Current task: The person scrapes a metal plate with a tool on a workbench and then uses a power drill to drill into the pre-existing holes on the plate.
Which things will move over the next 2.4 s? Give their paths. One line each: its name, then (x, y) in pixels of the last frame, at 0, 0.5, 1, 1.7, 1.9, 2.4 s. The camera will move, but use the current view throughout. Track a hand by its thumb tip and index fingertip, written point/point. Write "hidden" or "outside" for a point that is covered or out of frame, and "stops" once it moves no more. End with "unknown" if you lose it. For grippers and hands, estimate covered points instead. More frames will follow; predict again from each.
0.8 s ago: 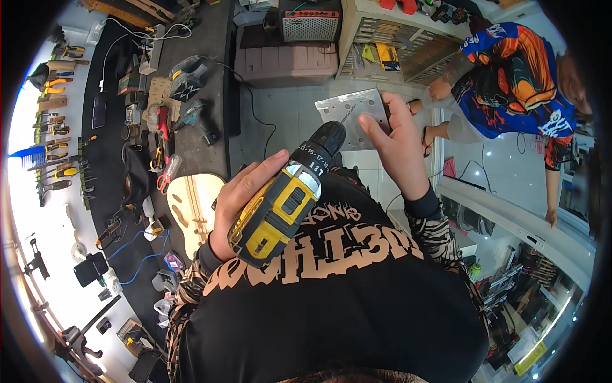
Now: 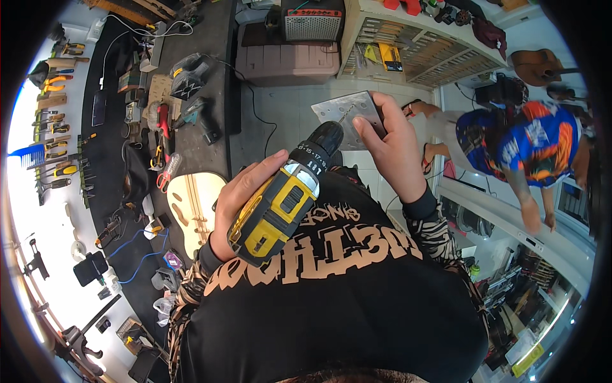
metal plate with holes: (348, 120) (349, 122) (343, 126) (361, 113) (366, 128) (379, 117)
left hand: (288, 207)/(278, 151) (288, 208)/(280, 152) (290, 204)/(281, 147) (284, 208)/(271, 154) (280, 207)/(266, 154) (283, 205)/(266, 153)
right hand: (358, 120)/(363, 99) (358, 123)/(364, 100) (350, 130)/(351, 104) (371, 107)/(380, 112) (376, 112)/(389, 120) (387, 99)/(388, 92)

